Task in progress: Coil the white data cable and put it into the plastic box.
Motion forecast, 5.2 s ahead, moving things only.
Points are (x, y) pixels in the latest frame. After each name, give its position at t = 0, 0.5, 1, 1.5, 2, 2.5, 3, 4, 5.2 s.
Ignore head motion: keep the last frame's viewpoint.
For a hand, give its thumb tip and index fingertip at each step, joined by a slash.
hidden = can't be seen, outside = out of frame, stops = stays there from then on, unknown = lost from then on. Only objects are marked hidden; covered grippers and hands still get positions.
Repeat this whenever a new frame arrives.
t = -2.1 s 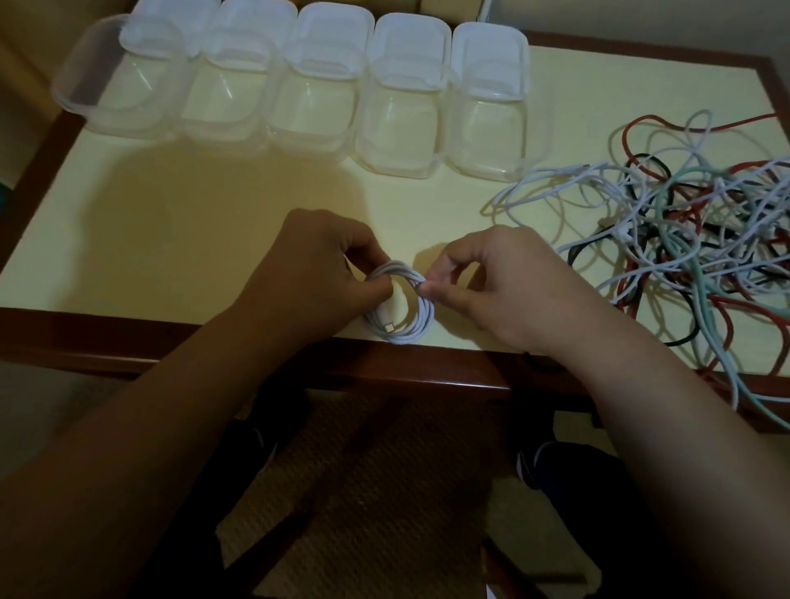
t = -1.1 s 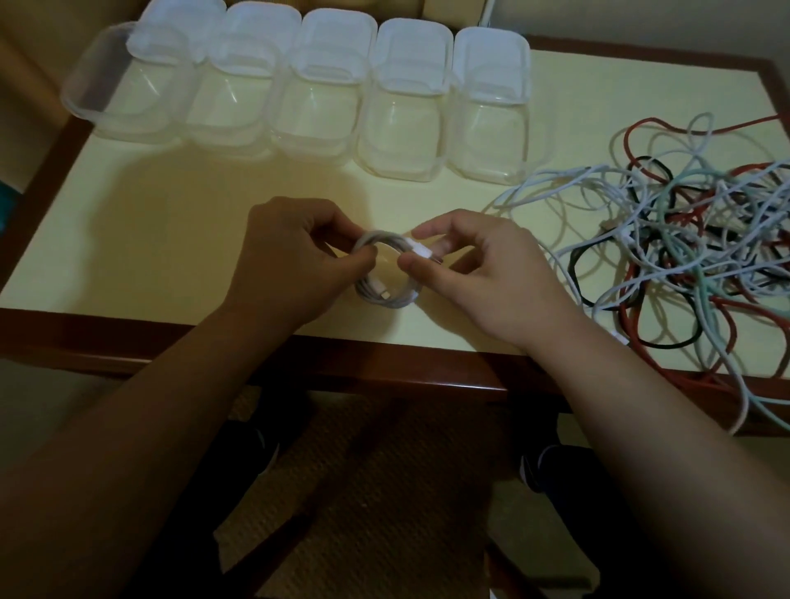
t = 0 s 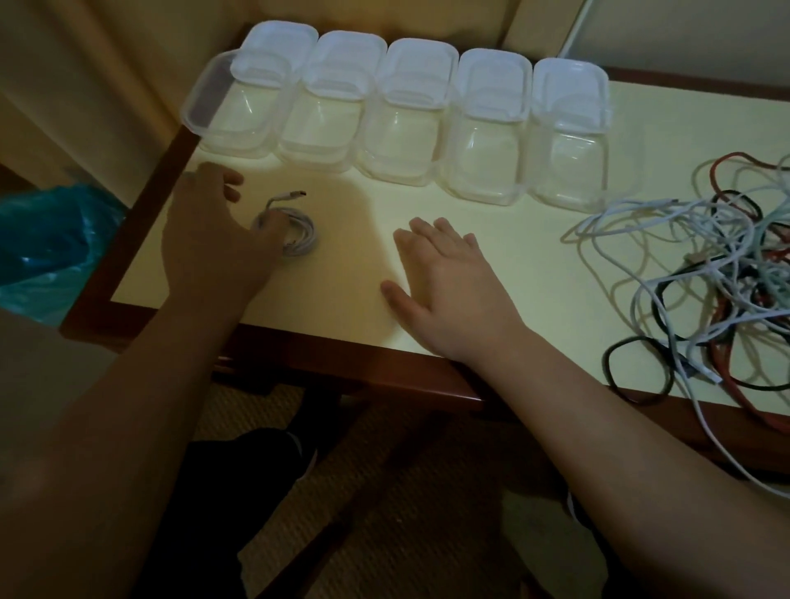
white data cable: (289, 230) (289, 230) (289, 230) (289, 230) (264, 214) (209, 44) (211, 98) (295, 89) (295, 89)
white data cable: hidden hidden hidden hidden hidden hidden hidden (718, 211) (568, 121)
left hand: (281, 211)/(242, 180) (489, 256)/(477, 200) (559, 277)/(527, 221) (394, 211)/(383, 181) (219, 195)/(208, 168) (227, 198)/(193, 167) (233, 200)/(199, 170) (599, 269)/(610, 231) (494, 90)/(530, 97)
right hand: (386, 279)/(402, 228) (512, 240)/(521, 187) (648, 254)/(652, 207) (442, 224)/(439, 193) (282, 257)/(275, 210) (224, 78)/(246, 93) (222, 92)/(250, 103) (728, 257)/(727, 254) (680, 213)/(663, 209)

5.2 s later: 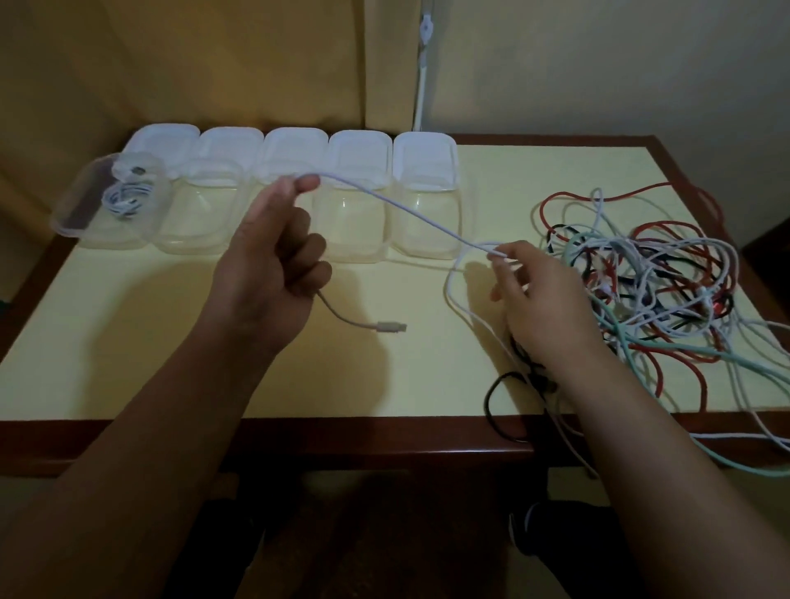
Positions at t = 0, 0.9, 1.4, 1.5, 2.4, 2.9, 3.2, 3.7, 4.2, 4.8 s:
white data cable: (377, 198) (342, 196) (402, 273) (401, 278) (365, 230) (424, 303) (376, 258) (346, 250) (440, 268) (357, 288)
left hand: (295, 185)/(320, 190) (330, 187)/(347, 190) (476, 258)/(482, 293) (476, 251)/(471, 296) (393, 206)/(370, 258) (496, 272)/(494, 273) (440, 235)/(446, 248) (380, 203)/(366, 248) (475, 250)/(450, 283) (400, 285)/(404, 289)
right hand: (499, 255)/(490, 252) (503, 257)/(503, 265) (494, 265)/(484, 266) (486, 273)/(476, 272) (524, 246)/(510, 242) (483, 280)/(476, 287) (483, 268)/(481, 262) (507, 257)/(503, 271) (500, 282)/(508, 292) (455, 306)/(417, 270)

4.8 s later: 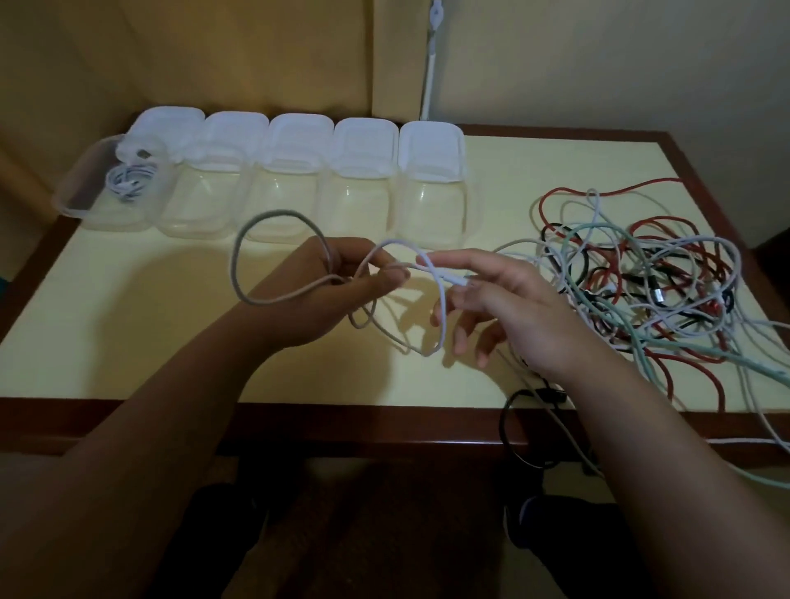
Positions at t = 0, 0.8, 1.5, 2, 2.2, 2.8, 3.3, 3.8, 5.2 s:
white data cable: (358, 274) (288, 313) (255, 298) (426, 226) (405, 443) (377, 293) (393, 370) (369, 268) (356, 280)
left hand: (401, 273)/(406, 277) (288, 320)/(328, 247) (394, 271)/(401, 296) (398, 234)/(348, 276) (387, 208)/(348, 247) (384, 254)/(410, 289) (416, 264)/(401, 299) (361, 210)/(405, 233) (349, 218)/(368, 250)
right hand: (457, 296)/(419, 258) (409, 269)/(391, 253) (434, 261)/(434, 232) (477, 240)/(490, 272) (390, 286)/(412, 314) (410, 281)/(416, 319) (411, 265)/(394, 287) (391, 309)/(412, 351) (390, 331)/(400, 369)

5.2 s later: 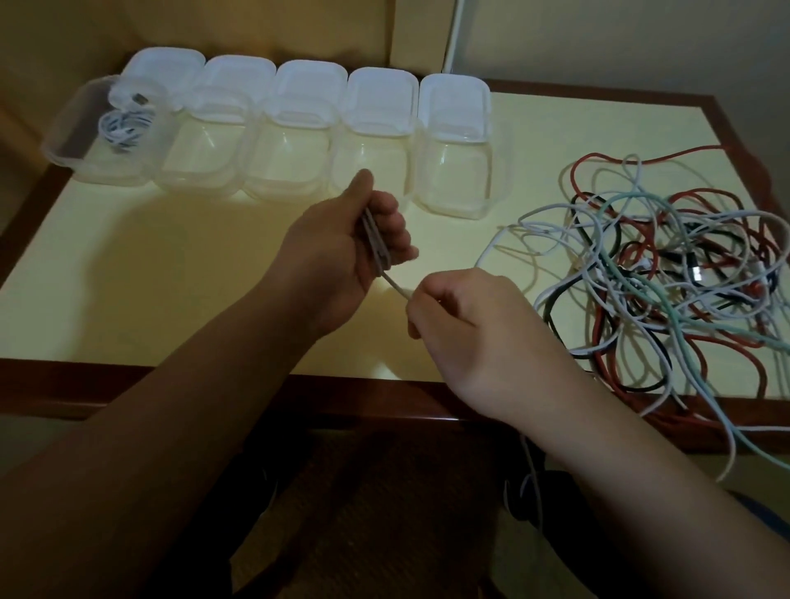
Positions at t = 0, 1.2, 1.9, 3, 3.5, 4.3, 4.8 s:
white data cable: (377, 245) (377, 239) (421, 263) (388, 233) (385, 246) (386, 257) (377, 219)
left hand: (370, 175)/(391, 211) (369, 173)/(401, 232) (438, 216)/(378, 259) (374, 172)/(330, 218) (383, 193)/(340, 229) (380, 195)/(346, 243) (356, 151)/(332, 209)
right hand: (413, 302)/(423, 343) (402, 290)/(402, 338) (432, 239)/(452, 294) (442, 273)/(438, 307) (462, 216)/(439, 229) (406, 260)/(376, 279) (371, 330)/(395, 302)

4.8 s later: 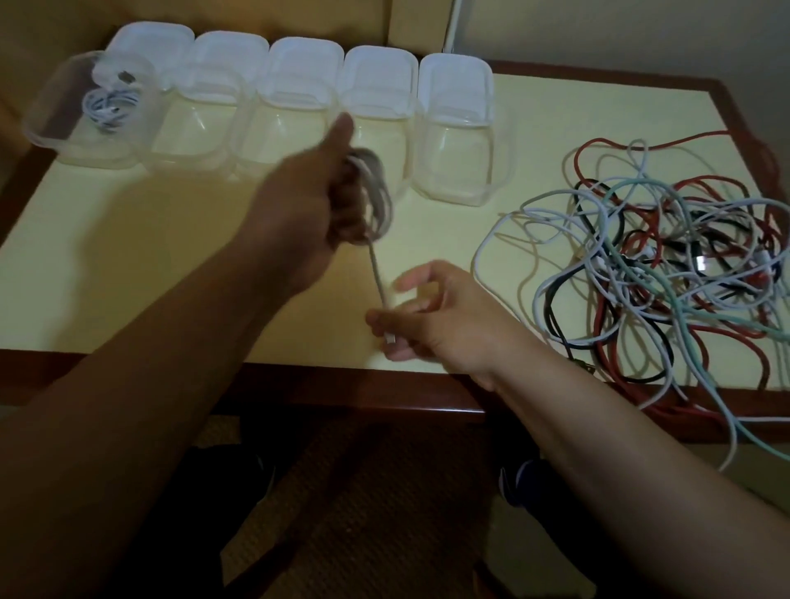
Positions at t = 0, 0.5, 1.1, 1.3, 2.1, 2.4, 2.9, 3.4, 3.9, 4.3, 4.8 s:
white data cable: (374, 204) (381, 227) (427, 269) (438, 228) (432, 224) (427, 231) (402, 243) (400, 243) (390, 255) (397, 271) (343, 284)
left hand: (352, 132)/(326, 193) (368, 148)/(331, 202) (415, 199)/(426, 223) (411, 189)/(416, 211) (399, 236)/(415, 236) (389, 241)/(421, 242) (406, 257)/(417, 250) (398, 234)/(380, 245) (374, 201)/(369, 188) (390, 240)/(392, 218) (347, 270)/(330, 245)
right hand: (367, 319)/(392, 291) (391, 251)/(391, 261) (430, 230)/(432, 272) (470, 190)/(477, 227) (462, 193)/(483, 224) (457, 199)/(477, 228) (437, 208)/(448, 240) (436, 209)/(438, 241) (421, 226)/(425, 264) (419, 233)/(431, 273) (346, 258)/(343, 266)

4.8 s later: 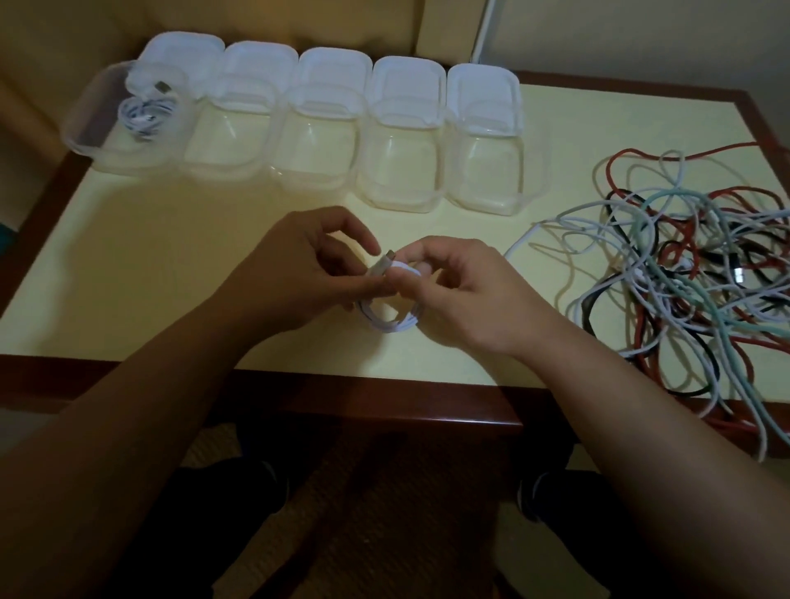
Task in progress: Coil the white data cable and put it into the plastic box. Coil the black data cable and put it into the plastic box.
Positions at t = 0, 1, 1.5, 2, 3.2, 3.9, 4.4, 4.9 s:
white data cable: (390, 295) (108, 90) (111, 119) (142, 125) stops
black data cable: (605, 315) hidden hidden hidden (565, 371) (489, 294) (423, 211) (423, 260)
left hand: (397, 281)/(376, 255) (190, 236)/(114, 204) (193, 235)/(116, 202) (203, 234)/(150, 211) (548, 440)/(576, 398) (483, 246)/(475, 261) (337, 145)/(346, 161) (505, 202)/(536, 220)
right hand: (395, 269)/(389, 277) (121, 49)/(148, 81) (122, 99)/(155, 127) (175, 81)/(179, 92) (601, 257)/(587, 268) (515, 272)/(503, 279) (543, 257)/(544, 294) (526, 261)/(510, 249)

